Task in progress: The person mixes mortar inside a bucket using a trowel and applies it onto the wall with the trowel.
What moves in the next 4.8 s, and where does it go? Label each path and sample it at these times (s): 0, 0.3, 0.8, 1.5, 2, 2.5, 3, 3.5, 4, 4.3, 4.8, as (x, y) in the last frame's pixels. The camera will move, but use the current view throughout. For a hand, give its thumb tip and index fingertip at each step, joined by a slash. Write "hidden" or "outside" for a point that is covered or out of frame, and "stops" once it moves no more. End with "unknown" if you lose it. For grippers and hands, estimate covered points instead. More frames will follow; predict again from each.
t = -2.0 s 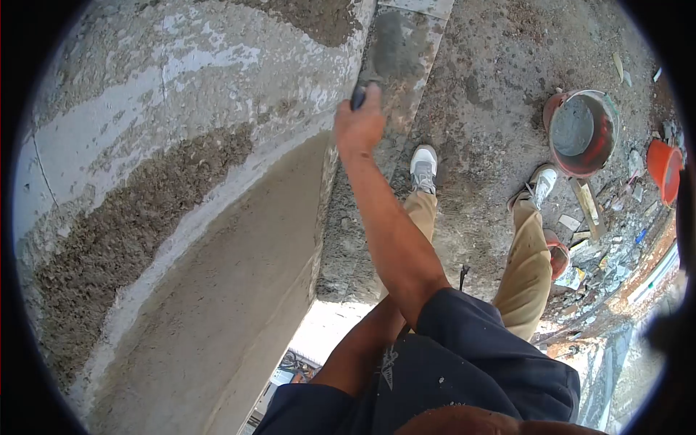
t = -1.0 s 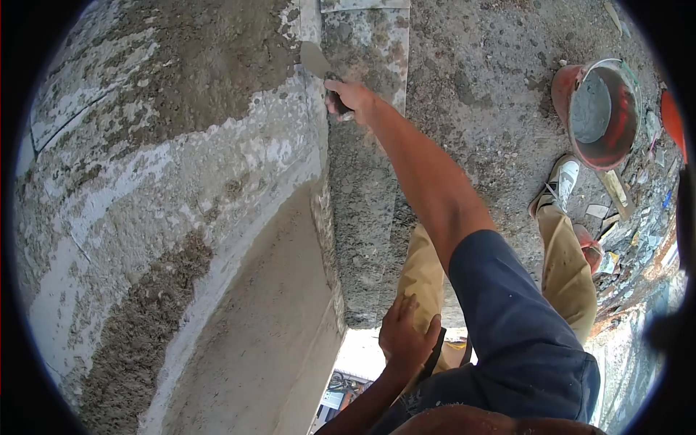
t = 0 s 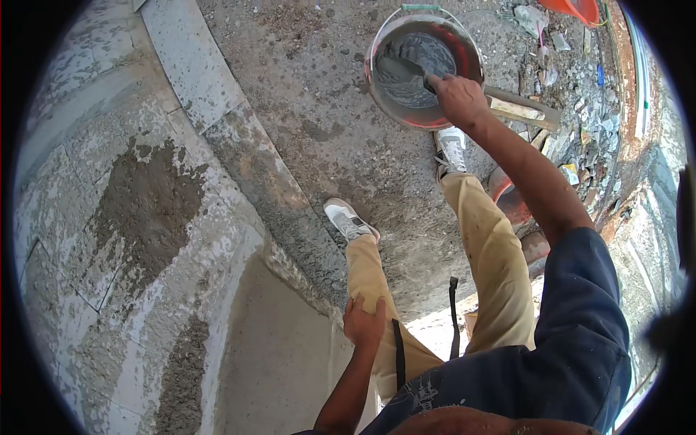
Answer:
steel trowel with black handle: (413, 74) (441, 58) (453, 98) (451, 102) (250, 218) (343, 177) (430, 83) (558, 181) (608, 175) (636, 73) hidden
red mortar bucket with green handle grip: (423, 70) (423, 70) (447, 87) (417, 78) (417, 78) (417, 78) (418, 76) (448, 92) (311, 340) outside hidden
left hand: (381, 299)/(359, 295) (361, 115)/(344, 112) (420, 72)/(414, 73) (368, 224)/(348, 217) (360, 325)/(343, 315) (352, 300)/(334, 294) (381, 77)/(365, 77) (420, 126)/(409, 114) (331, 426)/(293, 383) outside unknown
right hand: (445, 88)/(438, 81) (458, 70)/(452, 64) (467, 113)/(472, 102) (468, 148)/(459, 124) (254, 258)/(257, 235) (373, 219)/(368, 191) (465, 113)/(459, 94) (558, 210)/(562, 200) (606, 209)/(610, 192) (656, 123)/(648, 117) unknown

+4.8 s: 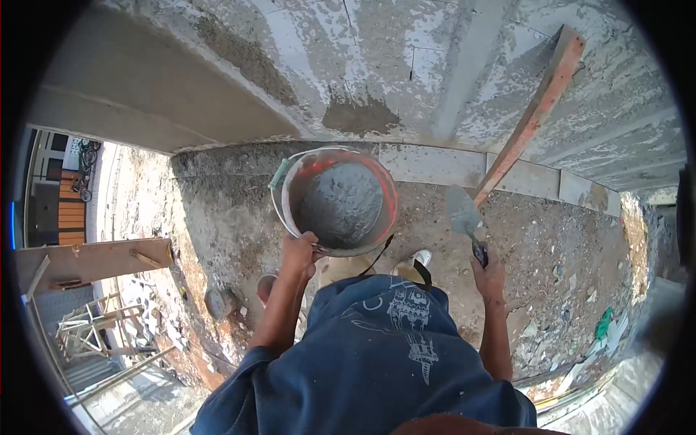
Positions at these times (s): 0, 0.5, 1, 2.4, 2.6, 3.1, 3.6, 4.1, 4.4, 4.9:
steel trowel with black handle: (469, 225) (330, 244) (306, 273) (349, 192) (354, 247) (358, 251) (347, 125) (376, 203) (374, 248) (359, 97)
red mortar bucket with green handle grip: (339, 202) (327, 256) (292, 289) (336, 216) (328, 246) (359, 300) (368, 218) (349, 196) (362, 252) (376, 249)
left hand: (314, 235)/(312, 226) (316, 293)/(309, 281) (294, 321)/(282, 308) (345, 258)/(332, 257) (341, 286)/(330, 284) (374, 321)/(355, 328) (374, 245)/(361, 249) (360, 231)/(346, 230) (374, 277)/(358, 281) (385, 264)/(373, 270)
right hand: (471, 260)/(480, 246) (362, 231)/(343, 222) (326, 270)/(316, 262) (365, 175)/(357, 178) (373, 235)/(357, 234) (376, 229)/(366, 236) (373, 107)/(361, 105) (392, 192)/(378, 191) (393, 231)/(380, 233) (370, 105)/(365, 103)

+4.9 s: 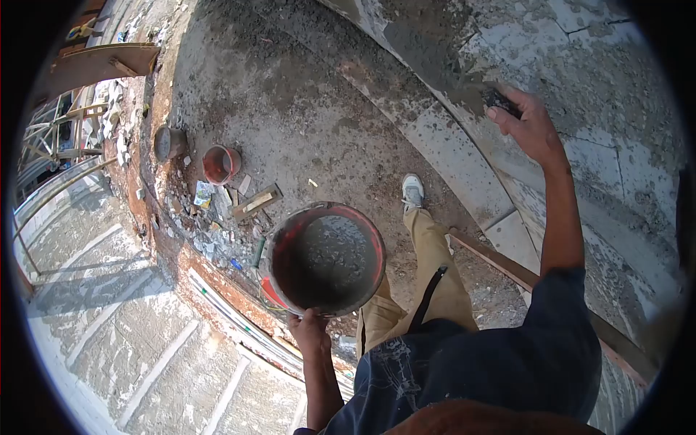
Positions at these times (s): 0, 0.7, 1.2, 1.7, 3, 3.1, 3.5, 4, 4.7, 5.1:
steel trowel with black handle: (476, 87) (360, 230) (334, 183) (342, 206) (523, 144) (449, 206) (384, 239) (346, 287) (410, 213) (360, 259)
red mortar bucket with green handle grip: (325, 260) (326, 230) (296, 256) (282, 271) (337, 252) (343, 256) (310, 311) (323, 266) (347, 268) (305, 291)
left hand: (314, 309)/(301, 298) (296, 292)/(284, 280) (280, 310)/(264, 301) (268, 323)/(253, 308) (306, 308)/(289, 293) (308, 314)/(290, 298) (293, 350)/(276, 345) (301, 324)/(285, 309) (313, 328)/(296, 312) (289, 338)/(272, 326)
right hand: (480, 119)/(475, 101) (392, 244)/(377, 222) (387, 175)/(381, 169) (424, 220)/(409, 190) (577, 207)/(577, 164) (521, 230)/(517, 193) (422, 253)/(406, 225) (388, 291)/(377, 268) (466, 228)/(453, 204) (394, 269)/(378, 249)

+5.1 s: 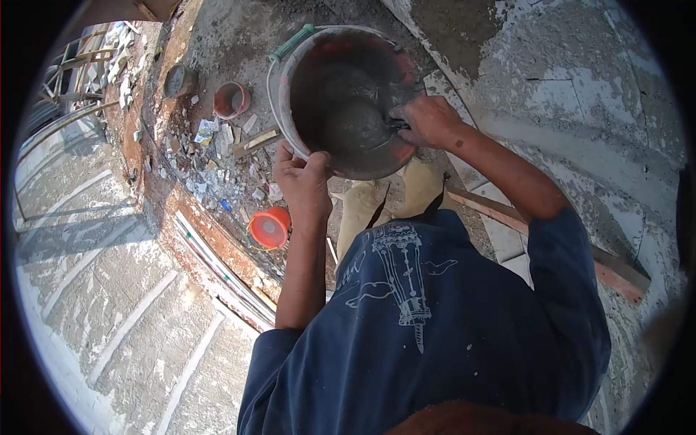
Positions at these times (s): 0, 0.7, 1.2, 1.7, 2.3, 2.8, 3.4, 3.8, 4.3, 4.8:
steel trowel with black handle: (381, 123) (427, 89) (385, 88) (310, 109) (235, 155) outside (319, 32) (248, 84) hidden (261, 28)
red mortar bucket with green handle grip: (352, 103) (342, 147) (374, 104) (230, 138) (219, 135) (296, 87) (250, 32) (223, 58) (252, 77) (250, 38)
left hand: (324, 153)/(311, 141) (322, 178)/(308, 165) (339, 144)/(326, 123) (221, 188)/(210, 184) (200, 192)/(186, 182) (268, 123)/(257, 117) (232, 79)/(223, 77) (195, 114)/(185, 108) (220, 126)/(210, 123) (214, 97)/(203, 86)
right hand: (408, 131)/(396, 118) (446, 105)/(441, 101) (405, 111)/(401, 101) (333, 113)/(324, 91) (263, 154)/(256, 138) outside (338, 32)/(329, 22) (279, 82)/(273, 68) unknown

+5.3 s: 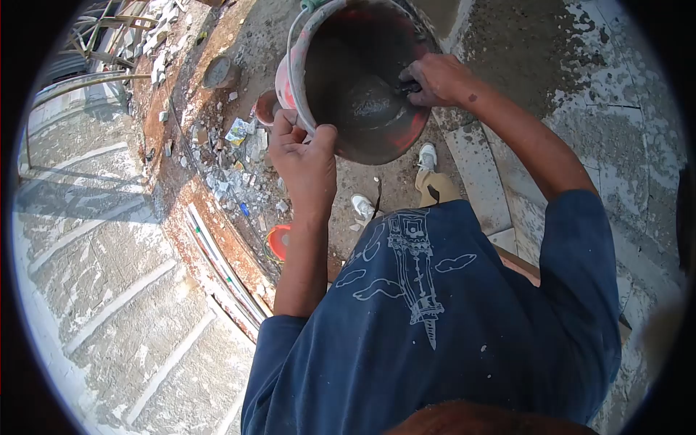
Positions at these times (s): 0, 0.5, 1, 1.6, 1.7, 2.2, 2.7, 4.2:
steel trowel with black handle: (391, 95) (346, 126) (498, 46) (408, 35) (416, 27) (361, 101) (383, 121) (240, 36)
red mortar bucket with green handle grip: (359, 80) (343, 109) (368, 136) (399, 64) (390, 51) (352, 74) (338, 131) (248, 19)
left hand: (327, 128)/(315, 122) (314, 150)/(301, 142) (346, 162)/(337, 154) (364, 100)/(357, 92) (359, 94)/(351, 89) (322, 115)/(314, 108) (317, 161)/(304, 153) (223, 60)/(217, 51)
right hand: (414, 94)/(408, 75) (376, 135)/(369, 120) (504, 62)/(503, 67) (438, 55)/(428, 46) (437, 43)/(432, 37) (383, 105)/(374, 89) (412, 132)/(403, 127) (273, 34)/(267, 30)

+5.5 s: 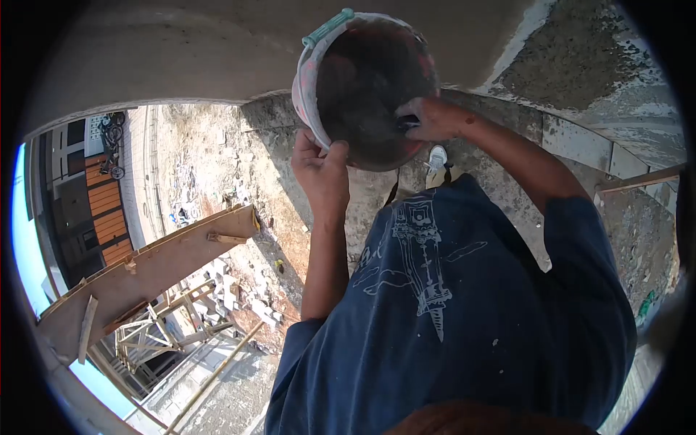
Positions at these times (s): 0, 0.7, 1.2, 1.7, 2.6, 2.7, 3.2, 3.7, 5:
steel trowel with black handle: (389, 120) (426, 98) (599, 234) (601, 49) (540, 63) (564, 49) (514, 46) (534, 40) (557, 32)
red mortar bucket with green handle grip: (367, 92) (286, 106) (252, 110) (269, 93) (314, 93) (318, 96) (340, 95) (335, 97) (371, 90)
left hand: (342, 145)/(332, 142) (254, 139)/(253, 133) (226, 135)/(224, 139) (238, 122)/(240, 128) (284, 122)/(280, 114) (286, 127)/(282, 118) (308, 119)/(303, 112) (305, 112)/(302, 111) (340, 102)/(344, 105)
right hand: (412, 137)/(399, 119) (411, 137)/(420, 110) (578, 169)/(588, 213) (562, 34)/(581, 53) (523, 50)/(526, 56) (541, 38)/(546, 43) (490, 42)/(497, 47) (505, 40)/(514, 45) (531, 44)/(546, 50)

